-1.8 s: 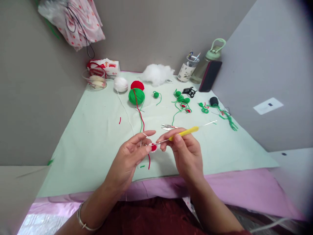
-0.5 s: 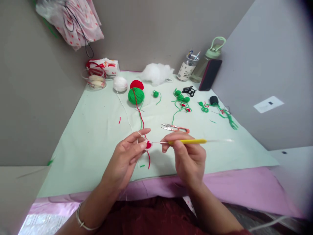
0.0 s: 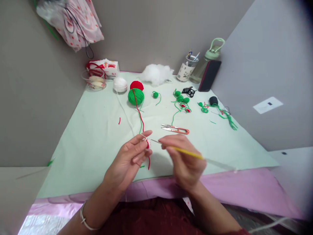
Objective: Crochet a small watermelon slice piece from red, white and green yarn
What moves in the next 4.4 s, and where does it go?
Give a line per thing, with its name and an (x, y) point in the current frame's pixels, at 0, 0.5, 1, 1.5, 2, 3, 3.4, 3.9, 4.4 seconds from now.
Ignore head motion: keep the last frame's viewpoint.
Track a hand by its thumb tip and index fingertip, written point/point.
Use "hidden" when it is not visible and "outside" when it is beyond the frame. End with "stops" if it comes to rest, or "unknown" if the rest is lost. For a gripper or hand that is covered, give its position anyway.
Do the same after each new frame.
yellow-handled crochet hook: (188, 153) (183, 134) (189, 165) (168, 181) (171, 179) (193, 177) (191, 150) (186, 143) (186, 142)
red and white crochet piece: (147, 144) (153, 147) (150, 145) (147, 142) (149, 150) (147, 147) (146, 150) (153, 149) (153, 148)
white yarn strand: (143, 136) (145, 136) (143, 136) (137, 136) (146, 137) (138, 136) (140, 138) (143, 140) (144, 138)
left hand: (151, 141)/(151, 132) (153, 143)/(153, 133) (152, 143)/(151, 132) (148, 141)/(145, 132) (154, 147)/(155, 131) (148, 145)/(146, 126) (149, 146)/(149, 133) (152, 146)/(153, 141) (152, 146)/(153, 137)
right hand: (166, 147)/(158, 143) (173, 135)/(164, 139) (167, 152)/(156, 152) (154, 157)/(143, 154) (155, 157)/(146, 153) (166, 161)/(156, 157) (173, 150)/(166, 148) (169, 143)/(163, 142) (172, 142)/(164, 142)

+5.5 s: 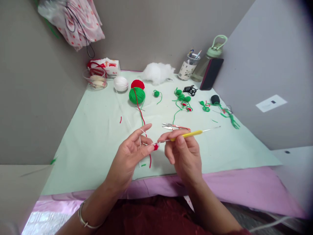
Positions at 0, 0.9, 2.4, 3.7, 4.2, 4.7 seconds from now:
yellow-handled crochet hook: (188, 135) (169, 182) (191, 136) (187, 151) (193, 139) (197, 178)
white yarn strand: (144, 132) (138, 141) (146, 135) (144, 133) (143, 132) (136, 139)
left hand: (156, 143)/(151, 125) (151, 145)/(149, 130) (158, 146)/(156, 131) (157, 143)/(149, 124) (157, 144)/(148, 124) (147, 146)/(148, 142)
right hand: (178, 134)/(170, 139) (157, 157)/(146, 155) (180, 136)/(173, 139) (167, 145)/(162, 143) (183, 139)/(171, 143) (167, 161)/(158, 156)

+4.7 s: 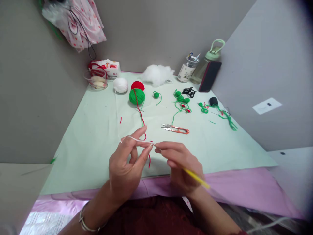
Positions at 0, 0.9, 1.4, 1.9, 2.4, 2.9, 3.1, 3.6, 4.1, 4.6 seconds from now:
yellow-handled crochet hook: (195, 176) (182, 182) (193, 156) (194, 167) (187, 140) (186, 144) (191, 143) (200, 148) (194, 147) (194, 147)
white yarn strand: (136, 139) (137, 133) (132, 129) (135, 131) (141, 132) (141, 138) stops
left hand: (147, 146)/(148, 142) (152, 143)/(144, 124) (152, 142)/(140, 121) (150, 140)/(145, 123) (154, 144)/(150, 126) (153, 143)/(152, 131) (153, 142)/(150, 141) stops
right hand: (166, 160)/(157, 156) (159, 152)/(152, 150) (171, 148)/(160, 150) (169, 155)/(158, 151) (172, 139)/(161, 141) (168, 142)/(158, 143) (175, 140)/(165, 141) (183, 143)/(173, 143) (176, 142)/(166, 143) (175, 143)/(165, 144)

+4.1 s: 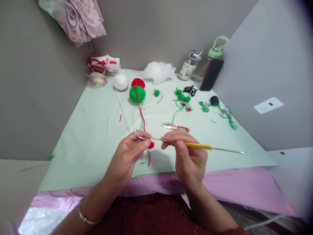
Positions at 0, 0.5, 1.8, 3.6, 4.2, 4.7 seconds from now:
yellow-handled crochet hook: (196, 146) (196, 145) (196, 146) (194, 136) (192, 141) (188, 144)
red and white crochet piece: (151, 144) (150, 145) (150, 147) (169, 147) (160, 141) (160, 143)
white yarn strand: (139, 137) (139, 137) (140, 137) (129, 127) (157, 132) (153, 133)
left hand: (153, 139)/(151, 139) (153, 138)/(150, 140) (153, 138)/(151, 142) (120, 129)/(118, 125) (162, 146)/(165, 136) (163, 143)/(161, 129)
right hand: (177, 140)/(167, 140) (176, 141)/(166, 141) (176, 141)/(166, 142) (178, 136)/(174, 138) (173, 139)/(171, 138) (166, 140)/(165, 138)

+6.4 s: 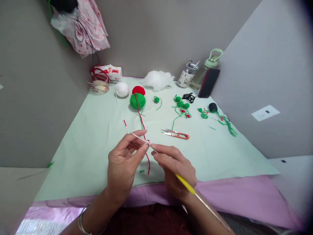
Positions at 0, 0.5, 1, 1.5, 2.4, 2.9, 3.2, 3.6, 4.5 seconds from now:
yellow-handled crochet hook: (184, 183) (185, 179) (191, 176) (196, 147) (185, 142) (156, 119) (117, 94) (121, 101) (179, 116)
red and white crochet piece: (148, 143) (148, 143) (151, 150) (149, 150) (151, 153) (134, 124) (107, 106) (112, 110) (158, 116)
orange thread snips: (177, 134) (177, 134) (177, 134) (177, 134) (177, 134) (176, 132) (175, 132) (190, 137) (190, 137)
white yarn strand: (138, 137) (137, 137) (139, 142) (146, 138) (148, 141) (125, 115) (119, 114) (123, 115) (118, 105)
left hand: (150, 143)/(145, 133) (149, 146)/(145, 130) (156, 148)/(150, 128) (154, 151)/(153, 133) (161, 155)/(159, 135) (144, 122)/(139, 128) (111, 99)/(106, 104) (107, 103)/(112, 102) (162, 106)/(157, 114)
right hand: (158, 163)/(152, 156) (160, 160)/(151, 154) (168, 161)/(161, 155) (176, 148)/(170, 148) (177, 140)/(171, 146) (161, 141)/(157, 130) (178, 135)/(173, 133) (136, 167)/(131, 172) (166, 116)/(164, 108)

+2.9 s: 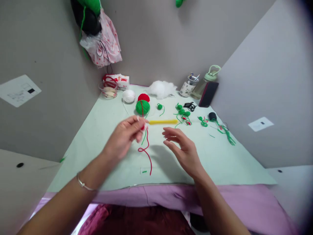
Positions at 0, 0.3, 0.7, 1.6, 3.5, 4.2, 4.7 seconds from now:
yellow-handled crochet hook: (162, 122) (128, 99) (129, 105) (182, 121) (222, 122) (209, 123) (188, 114)
red and white crochet piece: (143, 125) (119, 109) (120, 113) (164, 120) hidden (208, 145) (185, 125)
orange thread snips: (178, 137) (177, 137) (191, 143) stops
green yarn ball: (143, 108) (143, 108) (143, 108) (143, 108) (143, 108) (143, 108) (149, 92)
white yarn strand: (136, 117) (128, 116) (130, 118) (130, 109) (163, 138) (168, 134) (168, 124)
left hand: (152, 124)/(147, 130) (122, 103)/(118, 107) (117, 106)/(121, 106) (168, 112)/(162, 119) (138, 112)/(138, 117) (153, 102)/(152, 107) (178, 93)/(185, 91)
right hand: (165, 142)/(162, 133) (180, 140)/(175, 138) (140, 166)/(135, 171) (170, 121)/(168, 113) (232, 124)/(232, 143) (208, 131)/(212, 148) (184, 117)/(181, 118)

